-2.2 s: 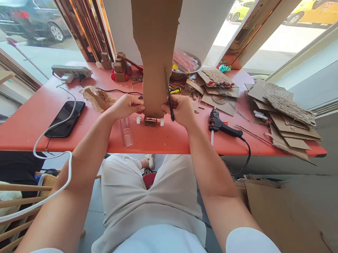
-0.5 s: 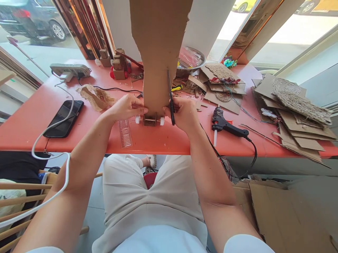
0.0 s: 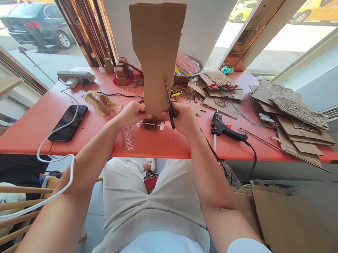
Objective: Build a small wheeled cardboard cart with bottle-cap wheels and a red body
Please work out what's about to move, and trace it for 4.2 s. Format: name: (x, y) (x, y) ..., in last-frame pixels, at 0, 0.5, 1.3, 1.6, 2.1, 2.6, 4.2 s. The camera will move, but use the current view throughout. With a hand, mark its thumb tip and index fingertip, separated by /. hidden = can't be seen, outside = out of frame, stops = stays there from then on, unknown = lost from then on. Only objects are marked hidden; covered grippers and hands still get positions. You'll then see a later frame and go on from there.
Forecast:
black scissors: (170, 107) (171, 108) (171, 107) (182, 110) (176, 129) (188, 133) (188, 133)
black pen: hidden hidden hidden hidden hidden (189, 123) (171, 131)
left hand: (151, 118)/(152, 119) (150, 119)/(147, 118) (150, 115)/(142, 117) stops
right hand: (160, 115)/(166, 117) (163, 116)/(167, 117) (158, 116)/(164, 117) (163, 112)/(173, 117) (180, 131)/(176, 132) (191, 128)/(185, 128) (161, 123)/(164, 125)

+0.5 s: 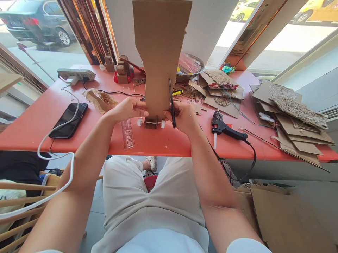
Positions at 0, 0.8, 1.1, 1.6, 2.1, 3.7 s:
black scissors: (172, 105) (172, 105) (184, 108) (177, 127) (189, 131) (189, 131)
black pen: hidden hidden hidden hidden (189, 122) (171, 130)
left hand: (151, 118)/(148, 117) (151, 113)/(143, 116) stops
right hand: (163, 114)/(167, 115) (158, 114)/(164, 115) (163, 110)/(174, 116) (180, 130)/(177, 130) (191, 127)/(185, 127) (162, 122)/(164, 124)

